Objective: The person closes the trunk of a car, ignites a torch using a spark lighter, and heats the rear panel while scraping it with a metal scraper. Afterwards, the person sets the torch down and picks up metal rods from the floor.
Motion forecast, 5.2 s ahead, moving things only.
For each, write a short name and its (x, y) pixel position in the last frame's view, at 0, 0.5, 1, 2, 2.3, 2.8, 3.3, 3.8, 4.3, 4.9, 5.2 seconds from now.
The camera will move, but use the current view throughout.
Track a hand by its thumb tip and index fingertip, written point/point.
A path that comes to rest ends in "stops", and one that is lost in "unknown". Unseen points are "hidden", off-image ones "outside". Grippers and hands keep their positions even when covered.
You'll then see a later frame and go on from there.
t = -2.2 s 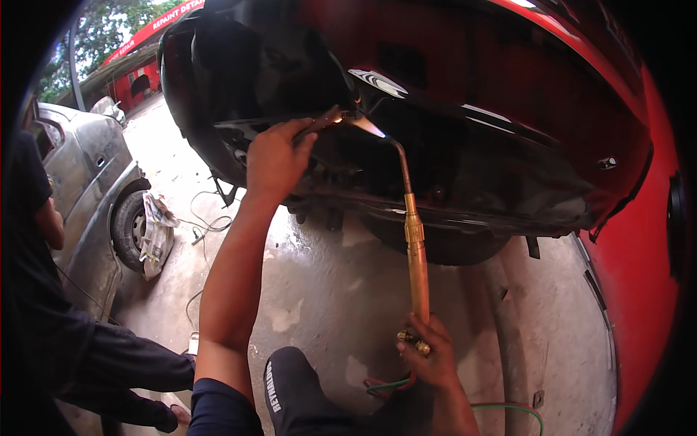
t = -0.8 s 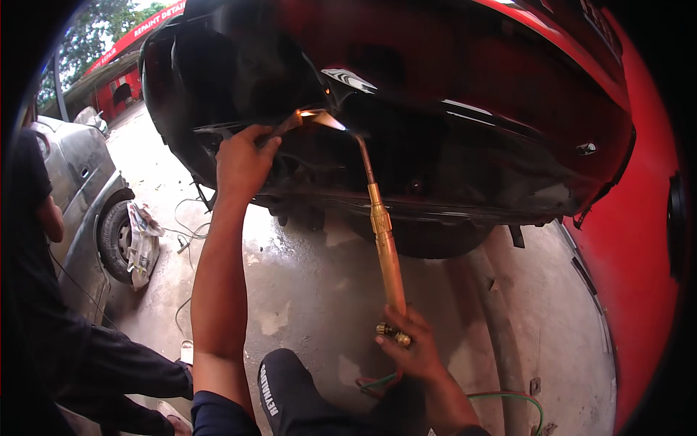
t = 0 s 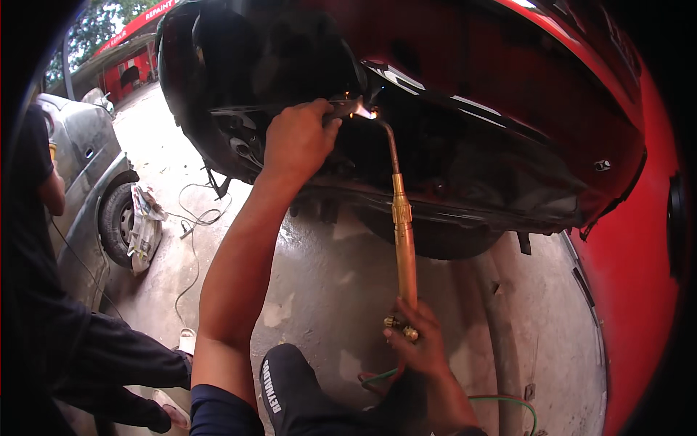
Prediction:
brass gas torch: (403, 223) (409, 226) (411, 221) (407, 228) (417, 241) (414, 233) (428, 249) (441, 275) (451, 280) (439, 266) (435, 248)
metal scraper: (335, 111) (307, 112) (339, 112) (308, 112) (301, 114) (308, 124) (338, 115) (313, 121) (300, 123) (334, 119) (334, 113)
left hand: (330, 118)/(319, 108) (317, 121)/(304, 113) (332, 121)/(320, 114) (315, 118)/(303, 112) (302, 123)/(293, 115) (315, 132)/(305, 122) (323, 123)/(313, 112) (317, 132)/(308, 121) (308, 134)/(298, 125) (332, 129)/(322, 120) (333, 121)/(322, 111)
right hand: (386, 335)/(394, 303) (391, 335)/(399, 303) (392, 330)/(398, 298) (389, 334)/(395, 305) (397, 340)/(402, 311) (387, 341)/(397, 309) (396, 352)/(409, 322) (408, 370)/(421, 341) (415, 378)/(429, 350) (407, 368)/(418, 340) (402, 355)/(415, 325)

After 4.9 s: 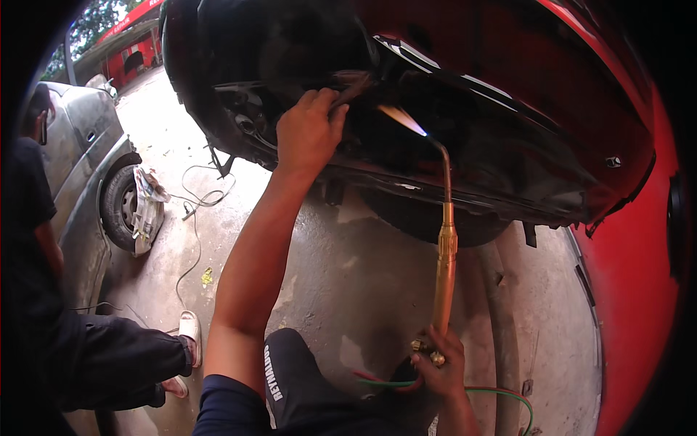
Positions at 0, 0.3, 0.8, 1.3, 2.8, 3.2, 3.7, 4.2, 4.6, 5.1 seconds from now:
brass gas torch: (448, 253) (445, 234) (422, 209) (412, 196) (373, 180) (405, 188) (424, 196) (373, 182) (385, 187) (418, 197)
metal scraper: (344, 97) (344, 91) (311, 278) (316, 342) stops
left hand: (342, 107)/(332, 98) (343, 99)/(331, 88) (306, 287)/(304, 286) (312, 348)/(311, 346) stops
right hand: (411, 357)/(424, 328) (407, 344)/(421, 313) (395, 318)/(407, 286) (391, 302)/(401, 270) (364, 290)/(371, 256) (384, 295)/(393, 262) (393, 301)/(406, 269) (365, 294)/(372, 259) (367, 297)/(377, 262) (388, 301)/(400, 268)

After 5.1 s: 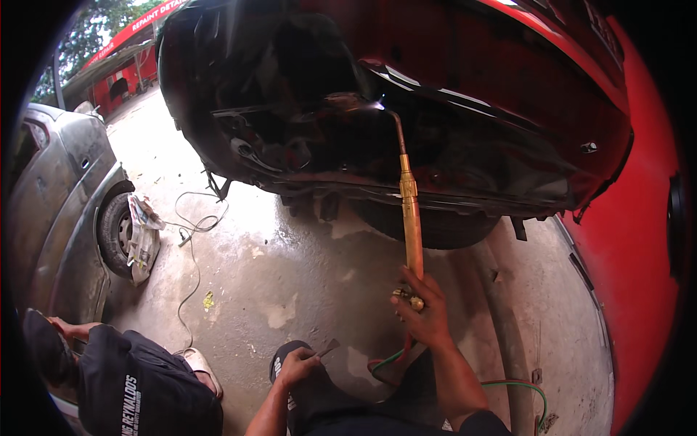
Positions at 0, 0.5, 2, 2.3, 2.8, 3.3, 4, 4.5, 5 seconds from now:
brass gas torch: (409, 203) (356, 196) (381, 213) (425, 275) (428, 336) (428, 326) (424, 328) (420, 331) (418, 331)
metal scraper: (322, 352) (321, 351) (283, 118) (303, 115) (300, 107) (318, 104) (323, 101) (324, 106) (298, 115)
left hand: (317, 359)/(316, 357) (317, 359)/(314, 357) (283, 130)/(273, 121) (297, 125)/(288, 115) (296, 113)/(285, 107) (314, 111)/(300, 103) (318, 111)/(307, 104) (317, 116)/(306, 111) (308, 116)/(296, 109)
right hand: (392, 301)/(400, 270) (363, 295)/(366, 262) (386, 318)/(389, 284) (424, 369)/(427, 340) (432, 390)/(431, 367) (437, 379)/(440, 352) (432, 385)/(434, 359) (428, 389)/(431, 361) (428, 392)/(429, 361)

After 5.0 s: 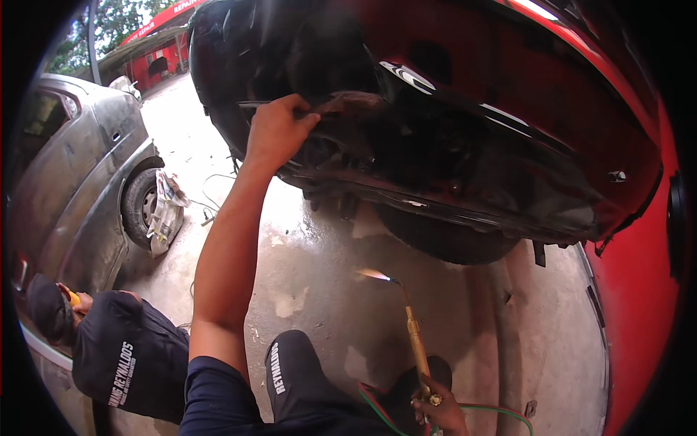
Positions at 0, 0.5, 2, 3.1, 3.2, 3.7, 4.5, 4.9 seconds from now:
metal scraper: (317, 110) (325, 102) (313, 111) (343, 119) (331, 120) (320, 122) (331, 124) (347, 125)
left hand: (326, 112)/(316, 104) (328, 109)/(317, 102) (314, 122)/(304, 116) (334, 129)/(325, 123) (330, 130)/(320, 124) (328, 131)/(320, 126) (338, 136)/(327, 135) (348, 135)/(339, 136)
right hand: (413, 406)/(421, 375) (412, 408)/(418, 378) (412, 412)/(419, 382) (411, 409)/(418, 383) (407, 409)/(415, 382) (404, 413)/(413, 387) (406, 411)/(418, 384) (410, 408)/(422, 382)

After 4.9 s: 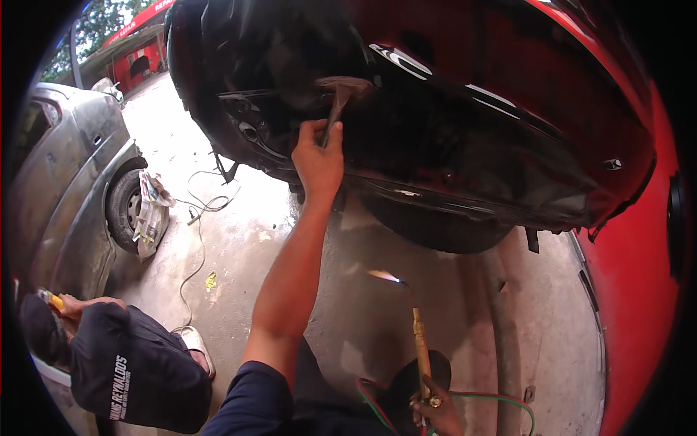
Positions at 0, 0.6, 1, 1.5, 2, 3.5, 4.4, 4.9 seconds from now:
brass gas torch: (420, 344) (418, 346) (419, 346) (418, 346) (418, 345) (441, 322) (456, 305) (462, 300)
metal scraper: (334, 113) (317, 114) (314, 113) (326, 114) (352, 106) (286, 259) (333, 324) (334, 324)
left hand: (336, 124)/(326, 125) (327, 123)/(316, 124) (324, 123)/(312, 123) (333, 122)/(321, 120) (345, 115)/(333, 109) (287, 267)/(290, 271) (329, 331)/(327, 330) (331, 332)/(329, 330)
right hand: (412, 402)/(422, 375) (409, 408)/(420, 379) (409, 407)/(421, 379) (410, 406)/(420, 378) (411, 409)/(421, 379) (435, 414)/(448, 376) (450, 420)/(465, 370) (454, 419)/(469, 369)

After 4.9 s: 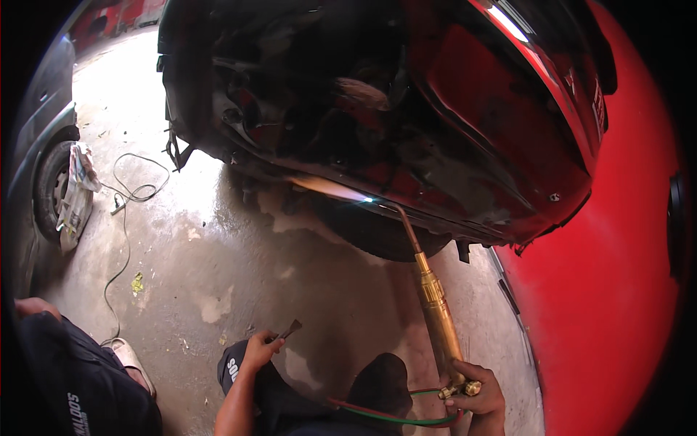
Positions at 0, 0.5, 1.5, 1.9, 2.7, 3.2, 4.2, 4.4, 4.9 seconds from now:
brass gas torch: (436, 303) (428, 306) (421, 207) (418, 209) (415, 204) (421, 207) (420, 208) (412, 202) (427, 212)
right hand: (444, 404)/(454, 360) (441, 408)/(451, 364) (402, 315)/(417, 275) (399, 313)/(413, 274) (398, 311)/(410, 271) (402, 313)/(416, 273) (402, 314)/(416, 275) (396, 311)/(409, 271) (404, 316)/(419, 277)

